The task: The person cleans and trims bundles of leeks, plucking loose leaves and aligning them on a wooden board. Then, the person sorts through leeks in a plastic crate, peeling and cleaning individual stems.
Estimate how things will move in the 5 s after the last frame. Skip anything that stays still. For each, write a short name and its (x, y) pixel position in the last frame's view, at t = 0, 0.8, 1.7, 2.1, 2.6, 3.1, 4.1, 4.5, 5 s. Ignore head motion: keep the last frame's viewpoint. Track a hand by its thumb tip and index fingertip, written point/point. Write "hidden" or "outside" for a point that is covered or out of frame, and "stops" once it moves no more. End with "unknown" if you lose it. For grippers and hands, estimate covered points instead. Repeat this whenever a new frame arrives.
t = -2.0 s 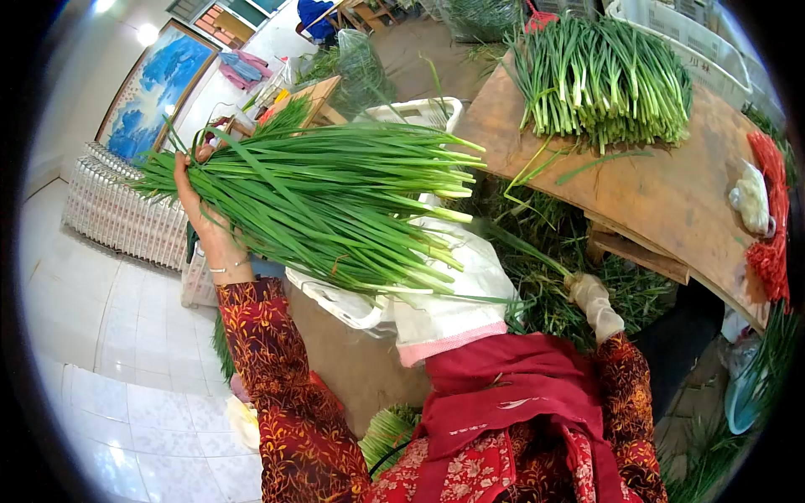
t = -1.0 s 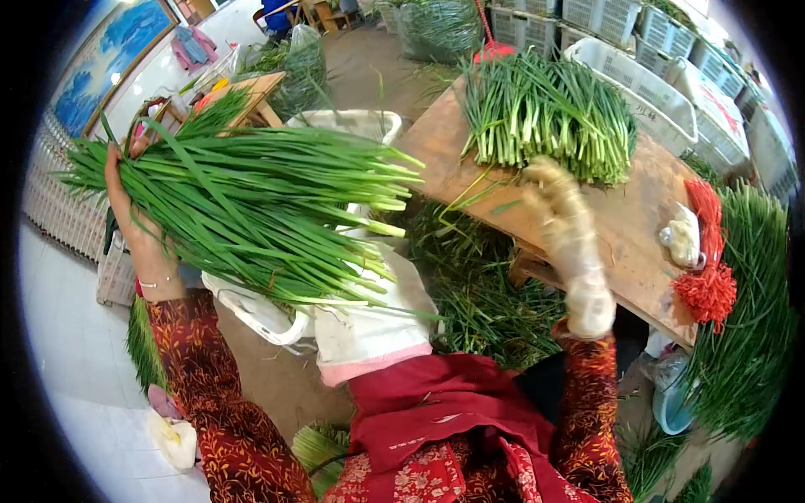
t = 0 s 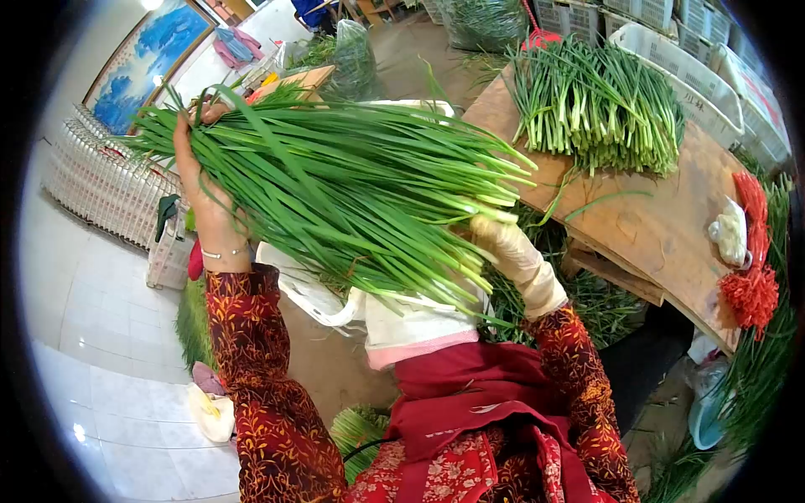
large bunch of green leeks: (346, 189) (325, 183) (324, 155) (323, 138) (343, 157) (335, 179) (330, 215) (332, 203) (345, 195)
left hand: (180, 122)/(203, 107) (181, 117)/(204, 115) (196, 64)/(220, 63) (185, 57)/(197, 60) (162, 74)/(187, 81) (170, 100)/(179, 110) (163, 118)/(173, 125) (172, 108)/(180, 117) (178, 91)/(192, 98)
right hand: (477, 221)/(450, 193) (541, 294)/(543, 280) (504, 236)/(476, 243) (528, 286)/(533, 305) (494, 210)/(461, 195) (525, 245)/(519, 251) (524, 299)/(528, 289) (492, 221)/(485, 198) (484, 207)/(486, 187)

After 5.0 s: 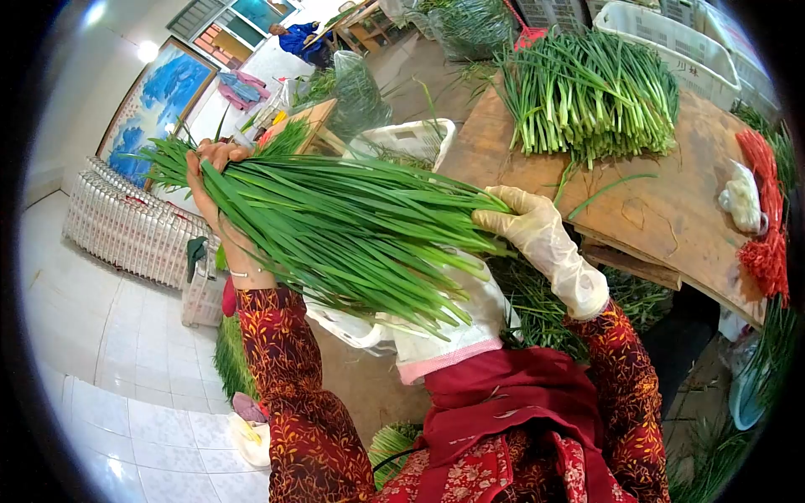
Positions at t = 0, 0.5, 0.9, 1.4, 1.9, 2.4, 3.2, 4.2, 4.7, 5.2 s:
large bunch of green leeks: (346, 226) (327, 228) (326, 230) (326, 226) (340, 225) (336, 220) (348, 232) (351, 219) (355, 210) (348, 210)
left hand: (186, 155)/(200, 160) (170, 166)/(183, 173) (157, 174)/(173, 179) (154, 176)/(188, 162) (182, 172)/(198, 169) (184, 163)/(206, 152) (211, 183)/(216, 167) (208, 166)/(238, 161) (214, 143)/(242, 140) (207, 130)/(228, 128)
right hand: (477, 219)/(479, 199) (549, 290)/(558, 286) (493, 234)/(498, 225) (465, 232)/(449, 225) (550, 268)/(550, 267) (442, 241)/(454, 235) (473, 271)/(462, 277) (490, 240)/(467, 233) (563, 244)/(559, 269) (454, 244)/(452, 223)

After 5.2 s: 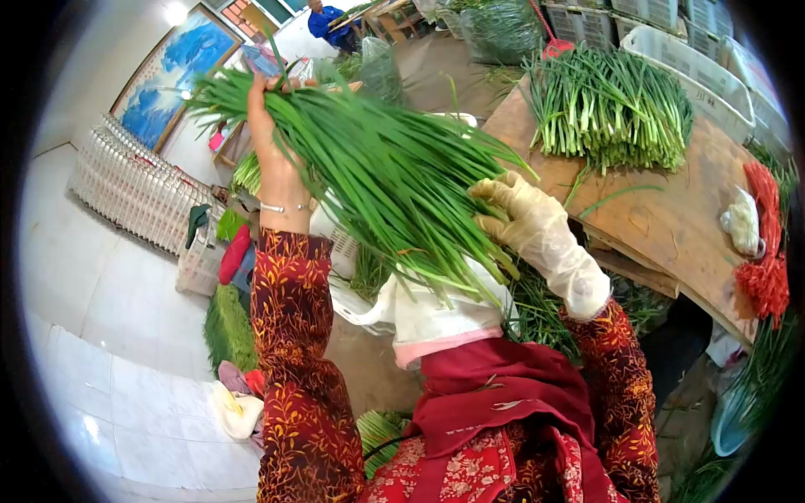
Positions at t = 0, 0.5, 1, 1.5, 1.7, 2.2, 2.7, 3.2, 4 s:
large bunch of green leeks: (384, 170) (408, 146) (397, 137) (402, 120) (418, 95) (402, 122) (431, 99) (361, 130) (446, 167)
left hand: (259, 69)/(280, 71) (275, 34)/(287, 40) (264, 18)/(271, 30) outside/(268, 2) outside (271, 18)/(288, 34) outside/(294, 6) (203, 20)/(220, 29) (263, 18)/(268, 29)
right hand: (480, 218)/(480, 198) (577, 167)/(572, 185) (502, 182)/(498, 154) (515, 284)/(501, 265) (485, 209)/(467, 201) (553, 208)/(543, 194) (473, 282)/(466, 266) (558, 328)/(567, 316) (546, 247)/(491, 261)

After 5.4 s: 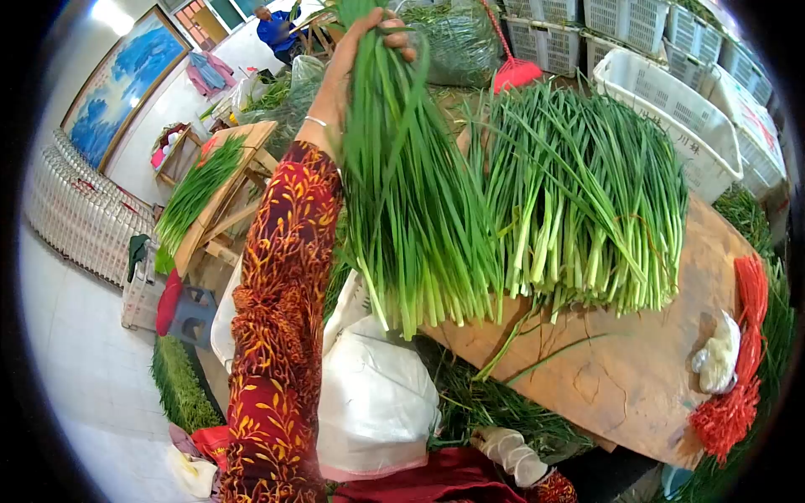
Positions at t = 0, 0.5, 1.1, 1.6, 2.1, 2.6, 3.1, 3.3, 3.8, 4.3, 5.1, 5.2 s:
large bunch of green leeks: (409, 189) (469, 209) (454, 209) (444, 205) (482, 205) hidden hidden hidden hidden hidden hidden hidden
stack of trimmed leeks: (585, 201) (585, 201) (585, 201) (585, 201) (585, 201) (571, 194) (566, 191) (563, 194) (556, 209) (554, 207) stops
left hand: (387, 14)/(397, 18) (509, 97)/(497, 104) (479, 103)/(468, 96) (400, 204)/(408, 198) (493, 249)/(443, 194) (462, 184)/(437, 164) (489, 192)/(459, 163) (495, 201)/(470, 171) (476, 223)/(454, 194) (461, 223)/(440, 194) (589, 311)/(578, 218) (592, 312)/(582, 221)
right hand: (467, 443)/(473, 438) (468, 434)/(476, 430) (470, 441)/(479, 435) (476, 438)/(482, 434) (473, 445)/(480, 437) (558, 477)/(559, 448) (655, 199)/(654, 194) (639, 213)/(648, 195) (654, 231)/(669, 216) (625, 259)/(633, 246) (760, 239)/(748, 220) unknown

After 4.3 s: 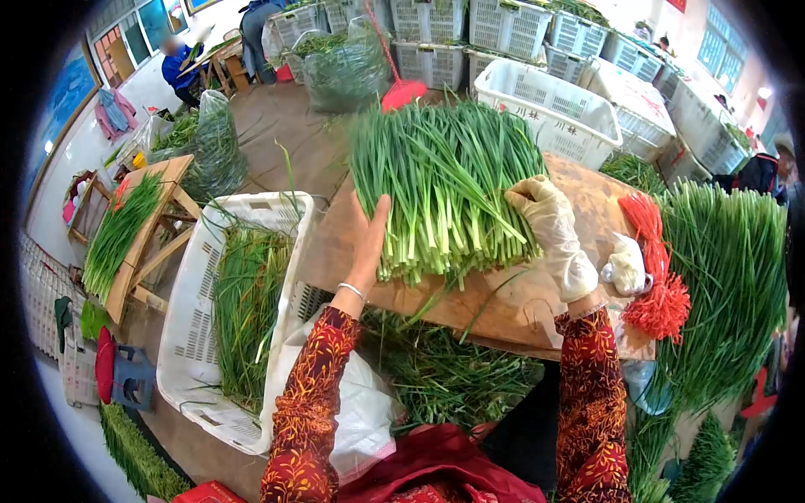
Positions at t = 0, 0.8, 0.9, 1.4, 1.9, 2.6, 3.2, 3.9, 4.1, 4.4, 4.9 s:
curved green loose leaf: (487, 301) (487, 301) (487, 301) (487, 301) (449, 297) hidden hidden hidden hidden hidden hidden
left hand: (385, 198)/(362, 185) (493, 238)/(468, 179) (495, 236)/(472, 180) (372, 321)/(359, 293) (450, 340)/(444, 321) (461, 258)/(473, 234) (468, 250)/(479, 217) (461, 251)/(477, 220) unknown
right hand: (509, 198)/(513, 189) (590, 143)/(578, 136) (681, 186)/(686, 174) (541, 361)/(545, 327) (424, 313)/(455, 286) (466, 311)/(466, 309) (468, 349)/(453, 339) (469, 282)/(459, 292) (434, 415)/(429, 422) (474, 366)/(479, 351) (471, 353)/(469, 355)

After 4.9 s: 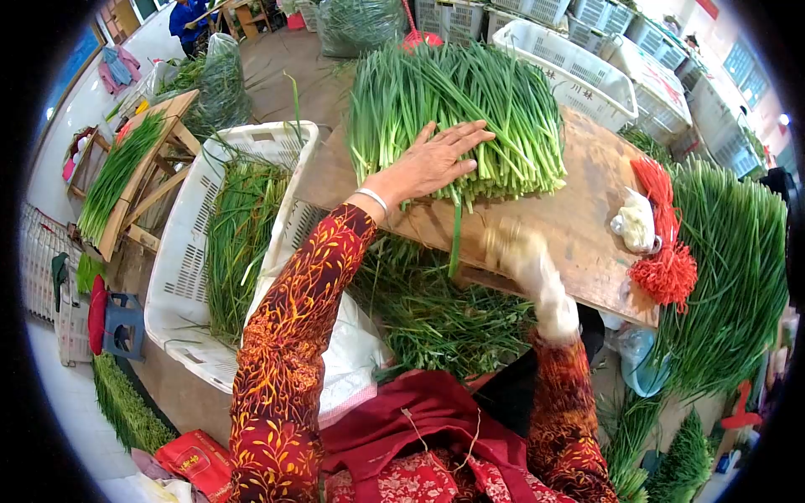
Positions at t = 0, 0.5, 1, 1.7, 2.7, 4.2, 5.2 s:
left hand: (479, 166)/(492, 134) (417, 144)/(426, 113) (397, 138)/(396, 103) (425, 115)/(396, 97) (212, 266)/(204, 256) (285, 220)/(279, 240) (285, 228)/(289, 228)
right hand: (476, 278)/(474, 283) (403, 238)/(388, 222) (416, 334)/(415, 318) (537, 127)/(543, 123) (436, 304)/(429, 304) (404, 358)/(403, 354) (412, 364)/(401, 356)

